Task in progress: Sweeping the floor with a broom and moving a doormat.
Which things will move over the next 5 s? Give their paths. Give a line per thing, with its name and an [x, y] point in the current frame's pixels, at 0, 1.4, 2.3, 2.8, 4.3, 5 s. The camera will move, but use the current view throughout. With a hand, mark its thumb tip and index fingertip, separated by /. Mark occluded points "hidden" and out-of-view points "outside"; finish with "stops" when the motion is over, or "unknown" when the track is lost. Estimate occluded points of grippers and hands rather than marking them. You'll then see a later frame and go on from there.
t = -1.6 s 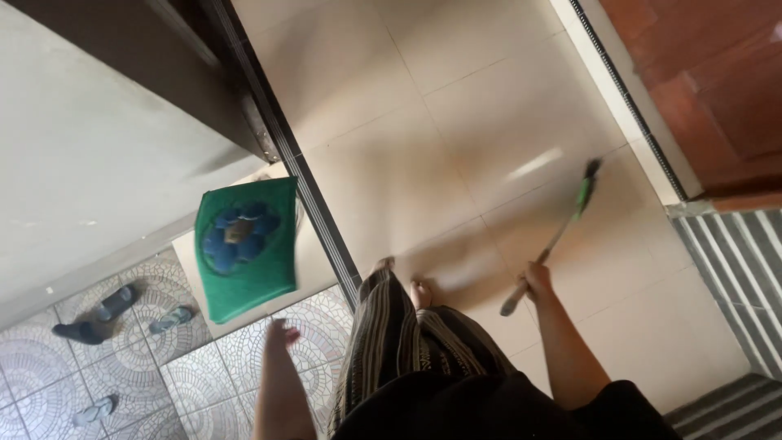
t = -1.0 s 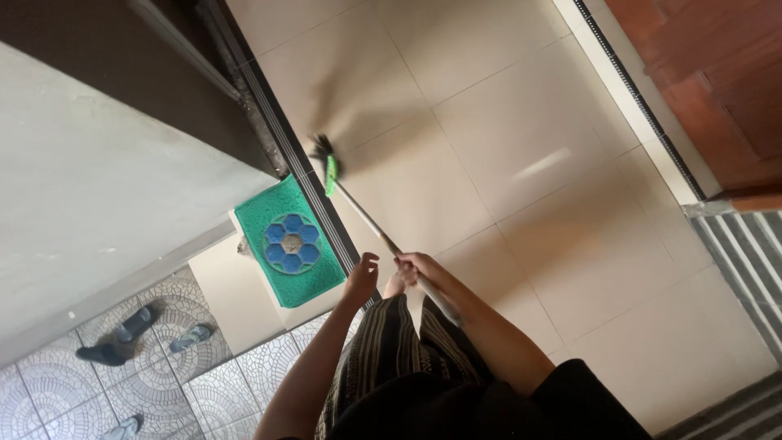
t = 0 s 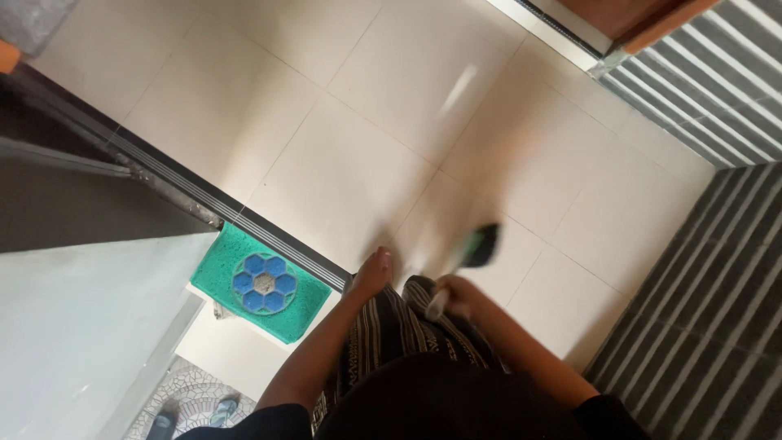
broom with green head and black bristles: [462, 260] [584, 300] [645, 252] [602, 282] [697, 142] [579, 118]
left hand: [388, 260]/[391, 251] [553, 328]/[566, 274] [581, 336]/[613, 309] [572, 272]/[585, 241] [705, 187]/[705, 186] [726, 244]/[718, 244]
right hand: [437, 281]/[440, 281] [527, 293]/[529, 294] [632, 327]/[635, 341] [544, 295]/[544, 295] [596, 189]/[599, 189] [587, 186]/[599, 188]

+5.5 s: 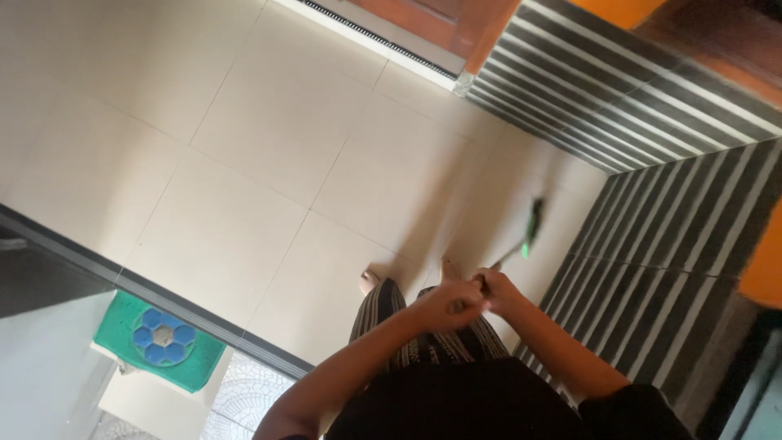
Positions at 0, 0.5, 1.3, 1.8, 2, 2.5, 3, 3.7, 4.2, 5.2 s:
broom with green head and black bristles: [510, 254] [397, 260] [436, 236] [528, 290] [488, 291] [354, 286] [345, 269] [451, 303] [339, 299] [422, 215]
left hand: [487, 314]/[472, 318] [455, 273]/[439, 291] [577, 377]/[550, 375] [523, 333]/[508, 338] [487, 328]/[477, 340] [412, 330]/[402, 351] [465, 384]/[455, 379] [447, 330]/[442, 335] [450, 345]/[436, 348] [454, 327]/[446, 325]
right hand: [474, 268]/[475, 277] [403, 276]/[397, 275] [464, 277]/[478, 285] [490, 287]/[487, 291] [457, 303]/[452, 307] [360, 304]/[366, 302] [377, 307]/[389, 308] [435, 331]/[438, 336] [371, 328]/[371, 328] [422, 258]/[418, 262]

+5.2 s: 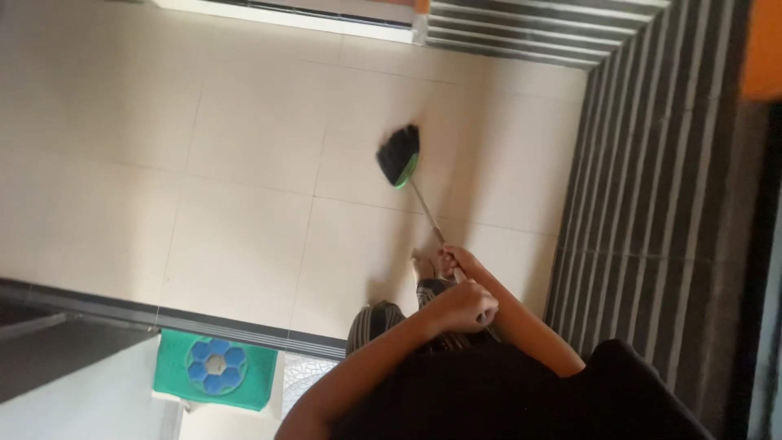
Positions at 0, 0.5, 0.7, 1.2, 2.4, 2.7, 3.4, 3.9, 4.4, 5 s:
broom with green head and black bristles: [424, 208] [493, 211] [521, 257] [549, 376] [551, 360] [557, 342] [587, 279] [536, 381] [580, 355] [519, 270]
left hand: [490, 318]/[481, 319] [483, 329]/[472, 330] [502, 381]/[490, 373] [544, 439]/[518, 420] [569, 420]/[545, 408] outside/[578, 436] [554, 367]/[537, 363] outside outside [547, 388]/[526, 381]
right hand: [442, 245]/[439, 252] [466, 248]/[465, 257] [492, 287]/[491, 291] [528, 390]/[522, 382] [515, 365]/[519, 375] [532, 355]/[538, 369] [539, 298]/[533, 298] [510, 407]/[508, 404] [538, 364]/[531, 357] [530, 326]/[510, 322]

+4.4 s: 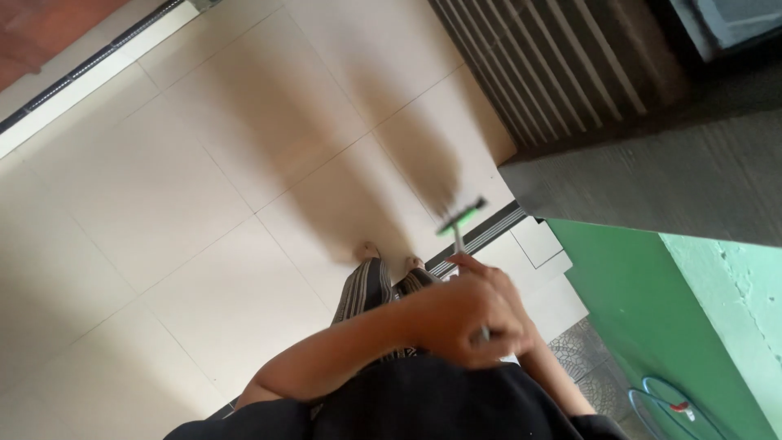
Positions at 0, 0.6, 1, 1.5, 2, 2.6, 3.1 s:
broom with green head and black bristles: [459, 240] [379, 197] [480, 258] [419, 181] [330, 225] [342, 184] [401, 93]
left hand: [516, 351]/[494, 351] [459, 286]/[440, 295] [451, 332]/[416, 293] [433, 265]/[417, 281] [353, 240]/[364, 259] [471, 181]/[454, 202] [400, 139]/[405, 162]
right hand: [454, 261]/[449, 257] [433, 231]/[417, 239] [442, 278]/[443, 274] [405, 231]/[419, 236] [335, 274]/[345, 267] [379, 210]/[382, 199] [392, 154]/[396, 144]

